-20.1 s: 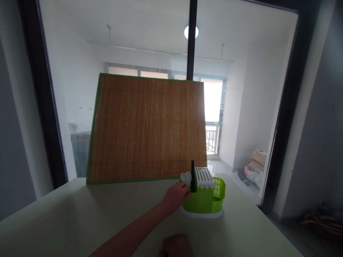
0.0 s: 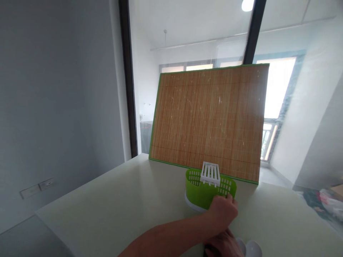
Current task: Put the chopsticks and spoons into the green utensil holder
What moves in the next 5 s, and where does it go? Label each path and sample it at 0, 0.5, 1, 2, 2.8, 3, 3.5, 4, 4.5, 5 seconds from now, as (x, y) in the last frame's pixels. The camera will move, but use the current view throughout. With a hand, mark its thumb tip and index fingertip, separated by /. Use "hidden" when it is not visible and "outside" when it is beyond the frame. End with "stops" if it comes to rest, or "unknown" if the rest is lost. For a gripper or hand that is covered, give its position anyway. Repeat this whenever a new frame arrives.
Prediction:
pair of black chopsticks: hidden (208, 231) (204, 233) (192, 210) (200, 225) (200, 225) (202, 219) (204, 220) (194, 204) (196, 163)
left hand: (232, 210)/(232, 208) (204, 237)/(202, 241) (205, 250)/(201, 250) (194, 210)/(193, 214) (199, 227)/(200, 225) (198, 230)/(200, 228) (204, 228)/(204, 220) (204, 225)/(206, 222) (196, 202)/(198, 199) (198, 157)/(197, 156)
right hand: (212, 252)/(205, 247) (209, 247)/(207, 245) (212, 245)/(209, 246) (203, 248)/(200, 241) (201, 242)/(197, 238) (199, 242)/(193, 238) (199, 237)/(194, 236) (198, 240)/(193, 236) (201, 242)/(196, 235) (201, 243)/(196, 241)

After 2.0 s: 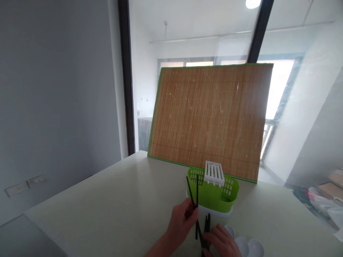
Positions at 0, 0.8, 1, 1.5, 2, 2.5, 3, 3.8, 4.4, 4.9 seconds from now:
pair of black chopsticks: (195, 209) (203, 224) (203, 225) (205, 218) (208, 220) (201, 205) (199, 162) (203, 168) stops
pair of black chopsticks: hidden (222, 229) (222, 229) (222, 229) (222, 229) (222, 229) (222, 229) (222, 229) (216, 237) (211, 243)
left hand: (198, 210)/(196, 213) (203, 227)/(203, 225) (202, 230)/(204, 227) (208, 227)/(207, 219) (209, 225)/(210, 222) (203, 203)/(204, 199) (201, 156)/(199, 155) (200, 165)/(200, 159) (211, 248)/(210, 249) (206, 254)/(205, 247)
right hand: (206, 247)/(203, 240) (203, 241)/(199, 237) (202, 241)/(195, 237) (201, 236)/(196, 235) (200, 239)/(196, 236) (203, 241)/(198, 234) (203, 242)/(198, 240) (204, 238)/(203, 242) (213, 231)/(208, 230) (215, 230)/(207, 227)

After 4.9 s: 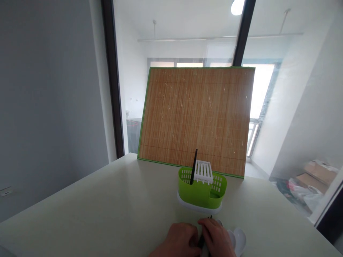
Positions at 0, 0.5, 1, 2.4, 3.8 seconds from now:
pair of black chopsticks: (202, 241) (181, 227) (181, 226) (194, 214) (191, 167)
left hand: (197, 253)/(196, 245) (180, 226)/(183, 224) (179, 227)/(183, 226) (195, 216)/(198, 215) (193, 166)/(191, 165)
right hand: (206, 228)/(198, 225) (201, 234)/(197, 236) (201, 234)/(198, 236) (193, 234)/(192, 236) (196, 236)/(192, 238)

